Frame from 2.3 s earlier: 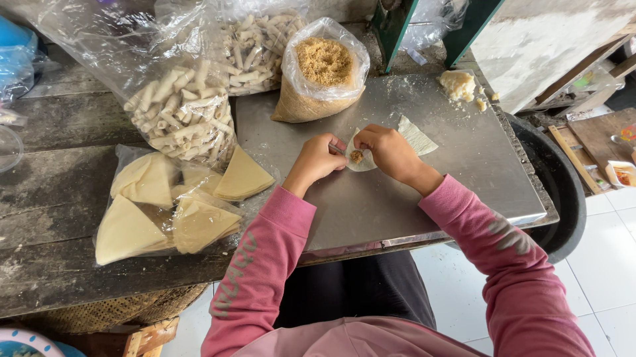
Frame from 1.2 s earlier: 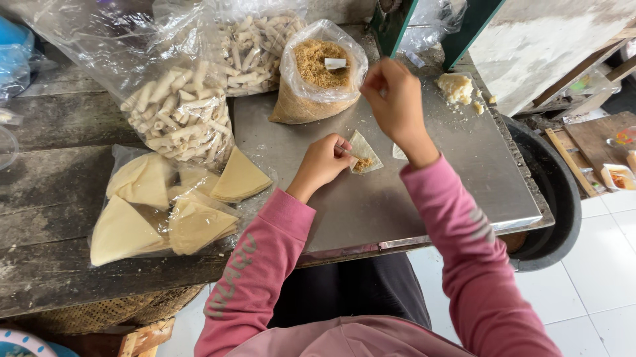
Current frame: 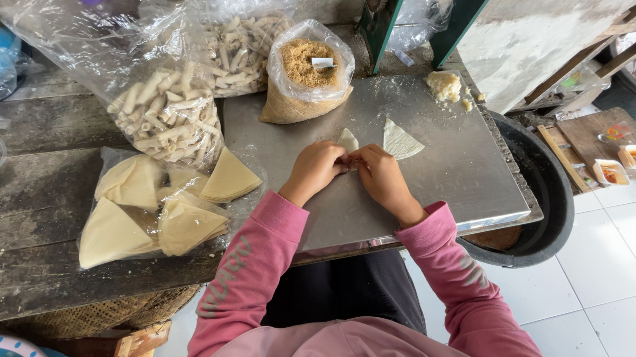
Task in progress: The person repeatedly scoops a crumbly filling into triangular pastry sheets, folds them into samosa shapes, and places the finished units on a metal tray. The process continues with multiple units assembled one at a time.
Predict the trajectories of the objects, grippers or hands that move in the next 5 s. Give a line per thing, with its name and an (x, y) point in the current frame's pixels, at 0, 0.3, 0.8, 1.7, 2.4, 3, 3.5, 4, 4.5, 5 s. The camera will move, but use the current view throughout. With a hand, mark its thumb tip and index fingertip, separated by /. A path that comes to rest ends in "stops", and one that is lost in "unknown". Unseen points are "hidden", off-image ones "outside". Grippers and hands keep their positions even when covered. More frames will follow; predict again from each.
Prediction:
triangular pastry sheet: (348, 146) (350, 147) (348, 157) (348, 148) (351, 143) (348, 143) (346, 145) (342, 132) (339, 109) hidden
left hand: (347, 170)/(344, 162) (346, 159)/(343, 157) (345, 158)/(339, 152) (346, 156)/(341, 152) (348, 147)/(341, 146) (346, 147)/(341, 144) (345, 146)/(343, 146) (338, 126)/(330, 125) (337, 113)/(325, 111) unknown
right hand: (359, 164)/(351, 155) (351, 171)/(349, 159) (348, 154)/(351, 149) (353, 157)/(355, 151) (356, 147)/(359, 143) (355, 147)/(356, 143) (353, 147)/(354, 142) (346, 128)/(356, 121) (384, 94)/(393, 95) (400, 98)/(408, 100)

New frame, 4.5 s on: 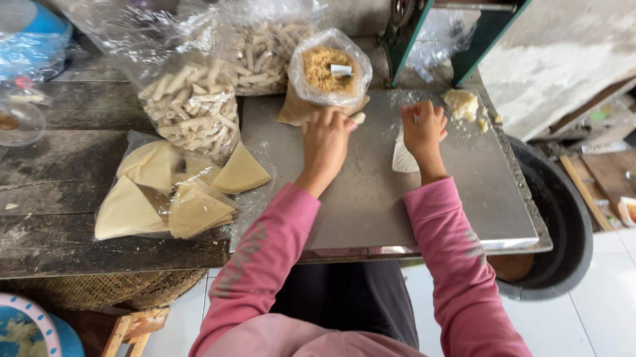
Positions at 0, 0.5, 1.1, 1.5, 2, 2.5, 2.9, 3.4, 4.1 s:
triangular pastry sheet: (402, 156) (402, 156) (417, 158) (393, 163) (368, 160) (362, 158) (360, 157) (369, 159) (372, 159)
small white scoop: (341, 71) (341, 71) (341, 71) (341, 71) (339, 74) (343, 72) (353, 81) (368, 93) (375, 162)
right hand: (402, 109)/(412, 111) (418, 115)/(426, 117) (417, 158)/(422, 153) (406, 127)/(409, 127) (347, 77)/(345, 66) (351, 70)/(350, 72) (344, 73)/(337, 68) (383, 101)/(371, 95) (390, 169)/(379, 158)

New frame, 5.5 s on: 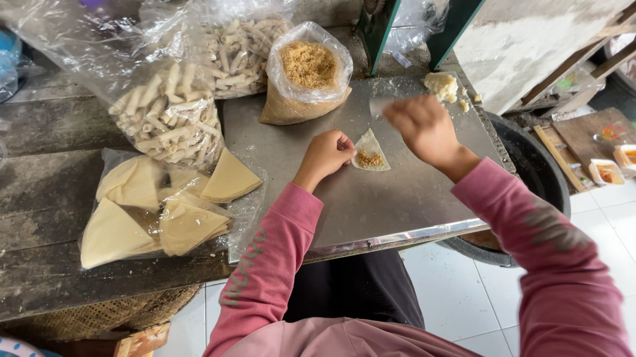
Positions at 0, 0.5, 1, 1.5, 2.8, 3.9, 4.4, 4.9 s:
triangular pastry sheet: (370, 154) (370, 152) (373, 152) (371, 147) (370, 143) (372, 140) (372, 140) (368, 131)
small white scoop: (380, 106) (302, 59) stops
left hand: (353, 151)/(349, 148) (359, 150)/(356, 146) (364, 153)/(364, 151) (365, 164)/(362, 154) (365, 148)/(360, 143) (368, 146)/(365, 142) (368, 141)/(366, 136) (362, 124)/(365, 118)
right hand: (394, 112)/(386, 109) (362, 112)/(365, 100) (386, 164)/(395, 162) (375, 161)/(377, 150) (372, 152)/(378, 148) (374, 148)/(380, 142) (378, 141)/(380, 136) (382, 139)/(376, 131)

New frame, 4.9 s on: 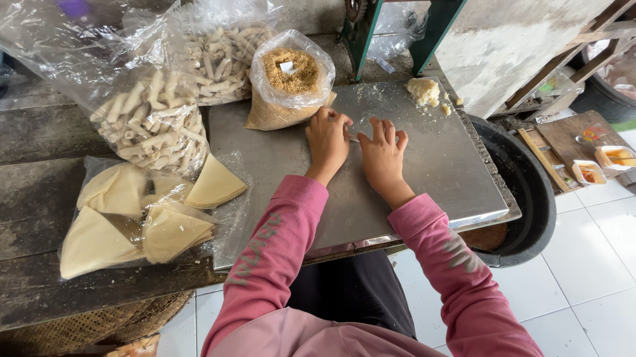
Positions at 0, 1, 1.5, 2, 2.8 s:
stack of triangular pastry sheets: (215, 184) (215, 184) (215, 184) (218, 184) (322, 151)
left hand: (346, 131)/(349, 125) (223, 62)/(222, 46) (202, 163)/(191, 153) (215, 190)/(189, 186) (308, 138)/(319, 137)
right hand: (367, 146)/(360, 137) (390, 120)/(387, 102) (382, 125)/(379, 112) (380, 122)/(390, 103) (352, 121)/(356, 117)

